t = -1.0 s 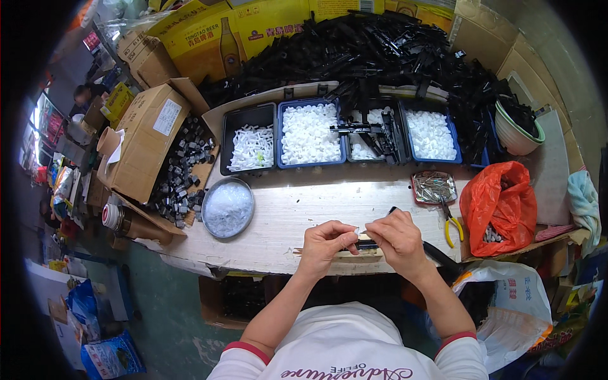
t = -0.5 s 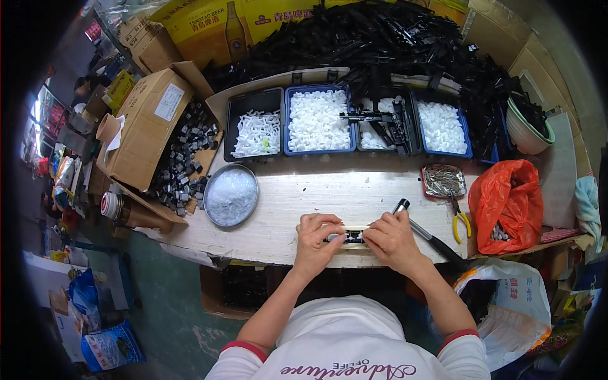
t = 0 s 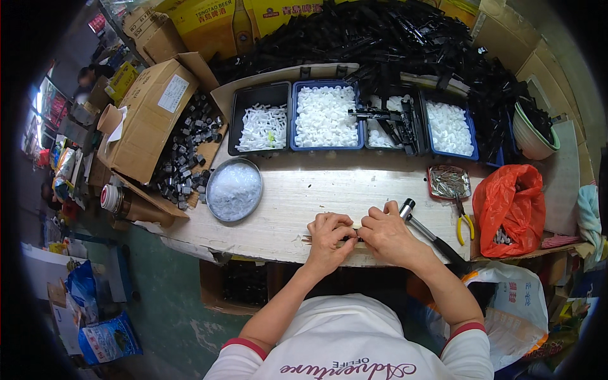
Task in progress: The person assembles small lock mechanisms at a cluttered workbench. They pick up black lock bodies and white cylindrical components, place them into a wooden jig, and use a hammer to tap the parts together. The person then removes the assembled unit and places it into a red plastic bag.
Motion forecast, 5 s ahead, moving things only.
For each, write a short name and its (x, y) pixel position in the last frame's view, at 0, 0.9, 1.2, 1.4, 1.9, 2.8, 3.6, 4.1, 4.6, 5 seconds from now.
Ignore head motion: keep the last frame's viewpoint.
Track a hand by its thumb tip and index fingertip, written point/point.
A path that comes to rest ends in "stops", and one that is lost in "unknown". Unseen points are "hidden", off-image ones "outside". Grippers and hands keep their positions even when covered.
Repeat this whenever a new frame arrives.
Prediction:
small white plastic lever: hidden hidden hidden hidden (257, 136) (242, 130) (256, 183) (309, 216) (341, 226) (344, 226)
small grey metal piece: hidden hidden hidden hidden hidden hidden hidden (384, 224) (357, 232) (383, 234)
left hand: (354, 242)/(354, 237) (361, 243)/(362, 234) (359, 244)/(360, 236) (358, 247)/(359, 232) (261, 143)/(258, 133) (235, 128)/(240, 123) (255, 184)/(255, 181) (305, 217)/(308, 211) (338, 226)/(341, 222) (345, 233)/(346, 222)
right hand: (366, 241)/(366, 238) (501, 211)/(506, 200) (505, 204)/(506, 193) (504, 209)/(505, 201) (499, 211)/(504, 204) (504, 222)/(510, 209) (516, 210)/(514, 211) (398, 234)/(395, 222) (378, 241)/(365, 232) (390, 243)/(388, 228)

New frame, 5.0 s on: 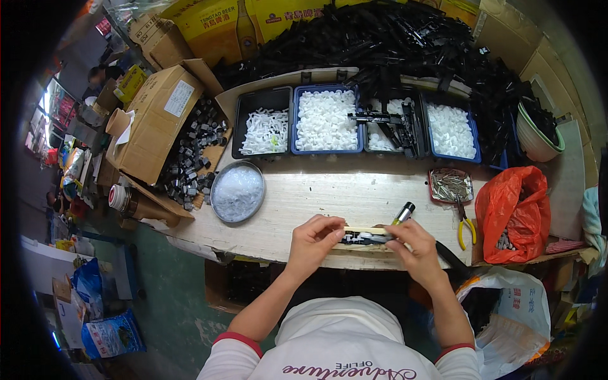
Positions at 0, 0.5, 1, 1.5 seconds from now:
left hand: (345, 235)/(346, 225) (359, 244)/(358, 227) (358, 245)/(359, 235) (356, 246)/(359, 241)
right hand: (390, 246)/(387, 232) (386, 245)/(386, 231) (386, 243)/(383, 233) (390, 252)/(382, 243)

